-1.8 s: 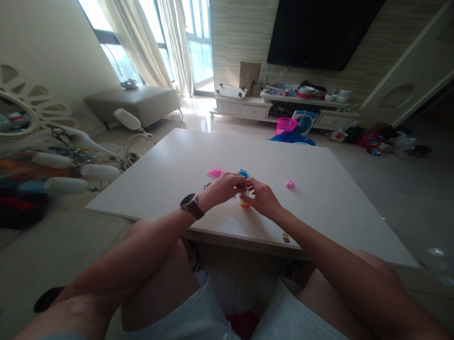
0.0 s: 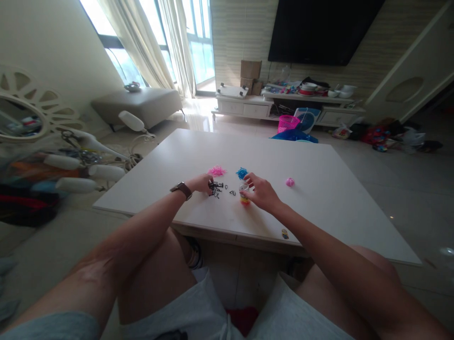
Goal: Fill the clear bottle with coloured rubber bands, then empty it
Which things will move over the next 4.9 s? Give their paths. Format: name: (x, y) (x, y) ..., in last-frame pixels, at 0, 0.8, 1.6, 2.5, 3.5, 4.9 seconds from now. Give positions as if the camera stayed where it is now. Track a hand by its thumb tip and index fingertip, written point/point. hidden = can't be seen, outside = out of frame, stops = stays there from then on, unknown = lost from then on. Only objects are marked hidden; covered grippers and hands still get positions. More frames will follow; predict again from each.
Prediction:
bunch of black rubber bands: (212, 185) (224, 181) (236, 184) (237, 187) hidden hidden
left hand: (210, 194)/(213, 185) (224, 184)/(222, 185) (233, 187)/(237, 188) (237, 186)/(237, 188) (241, 181)/(244, 183) (219, 199)/(223, 183)
right hand: (242, 193)/(243, 182) (241, 192)/(243, 183) (238, 192)/(241, 183) (237, 193)/(238, 184) (238, 190)/(243, 179) (250, 187)/(252, 175)

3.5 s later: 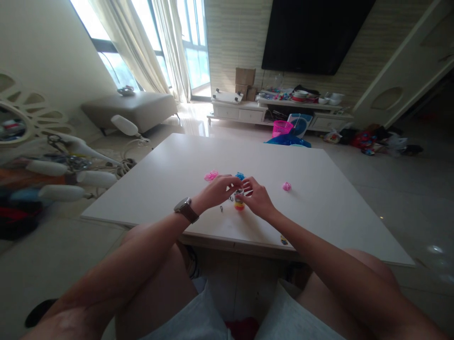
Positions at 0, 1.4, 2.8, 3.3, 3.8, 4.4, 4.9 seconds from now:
bunch of black rubber bands: hidden hidden (229, 198) (230, 200) (243, 184) (249, 188) (251, 190)
left hand: (239, 188)/(242, 189) (215, 205)/(219, 189) (225, 195)/(230, 194) (227, 202)/(230, 200) (240, 182)/(239, 184) (248, 188)/(251, 193) (249, 193)/(251, 198)
right hand: (236, 196)/(241, 186) (247, 193)/(249, 180) (268, 183)/(266, 170) (271, 194)/(266, 184) (279, 190)/(276, 181) (273, 193)/(270, 187) (269, 196)/(265, 190)

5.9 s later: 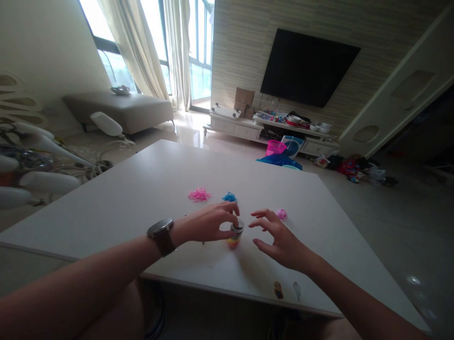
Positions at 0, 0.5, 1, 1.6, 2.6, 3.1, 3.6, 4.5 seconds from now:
clear bottle with coloured rubber bands: (235, 235) (233, 237) (238, 225) (246, 225) (260, 208) (258, 212) (244, 227) (239, 230)
bunch of black rubber bands: hidden hidden hidden hidden (199, 222) (200, 212) (213, 208) (224, 212)
left hand: (237, 235)/(238, 233) (235, 239)/(230, 238) (233, 221)/(232, 218) (233, 232)/(239, 231) (194, 229)/(196, 223) (202, 213)/(198, 215) (214, 212)/(215, 211) (223, 214)/(226, 214)

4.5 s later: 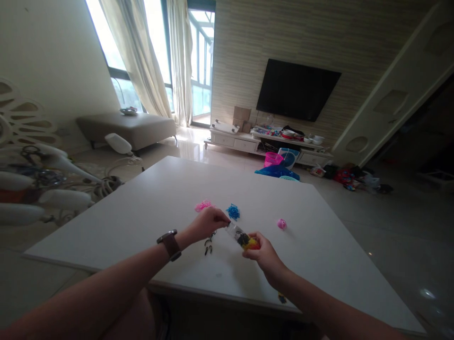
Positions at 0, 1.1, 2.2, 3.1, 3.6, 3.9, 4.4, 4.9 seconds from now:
clear bottle with coloured rubber bands: (243, 239) (248, 234) (271, 214) (259, 223) (256, 229) (254, 229) (252, 228) (250, 227)
bunch of black rubber bands: hidden hidden (214, 230) (229, 222) (237, 223) (238, 223) (239, 218) hidden
left hand: (229, 225)/(231, 225) (237, 219)/(239, 206) (213, 239)/(215, 226) (224, 225)/(227, 225) (231, 224)/(234, 225) (236, 225)/(238, 226) (240, 221)/(237, 216) (238, 214)/(238, 212)
right hand: (243, 254)/(247, 239) (247, 250)/(251, 236) (267, 222)/(272, 219) (258, 235)/(261, 221) (259, 239)/(256, 226) (256, 241)/(255, 227) (254, 241)/(255, 228) (251, 242)/(252, 229)

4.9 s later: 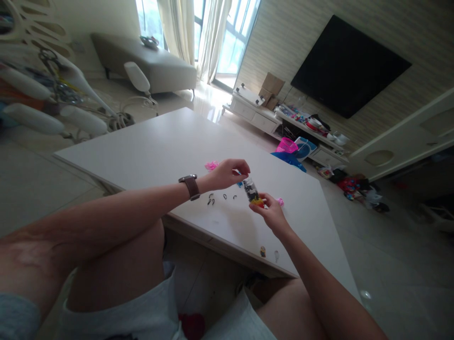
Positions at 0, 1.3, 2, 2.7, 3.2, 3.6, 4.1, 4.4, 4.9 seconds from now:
clear bottle with coloured rubber bands: (253, 194) (256, 201) (254, 201) (252, 202) (254, 203) (254, 201) (257, 199) (256, 198) (245, 201)
bunch of black rubber bands: (230, 196) (232, 195) (239, 194) (255, 189) (253, 193) hidden hidden hidden hidden
left hand: (248, 177)/(248, 175) (227, 195)/(228, 197) (234, 194)/(236, 196) (255, 191)/(254, 190) (251, 194)/(253, 195) (249, 191)/(255, 191) (235, 172)/(238, 172) (201, 181)/(199, 178) (197, 189)/(198, 188)
right hand: (250, 204)/(254, 196) (253, 207)/(253, 199) (253, 208)/(252, 200) (251, 212)/(250, 203) (251, 210)/(253, 203) (252, 210)/(253, 203) (250, 208)/(252, 200) (249, 206)/(252, 201) (241, 210)/(242, 203)

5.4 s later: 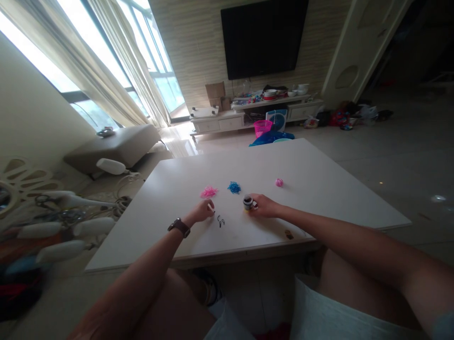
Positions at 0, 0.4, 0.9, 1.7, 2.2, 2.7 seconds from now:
clear bottle with coloured rubber bands: (248, 203) (247, 203) (245, 203) (245, 204) (249, 210) (248, 213)
bunch of black rubber bands: (221, 221) (220, 220) (221, 220) (221, 223) (225, 202) (235, 201)
left hand: (211, 216)/(213, 211) (217, 216)/(216, 215) (219, 219)/(218, 220) (218, 224)/(221, 225) (226, 204)/(227, 206) (234, 204)/(236, 206)
right hand: (251, 213)/(248, 208) (250, 212)/(245, 207) (248, 212)/(245, 206) (248, 214)/(246, 207) (255, 220)/(252, 212) (252, 224)/(251, 216)

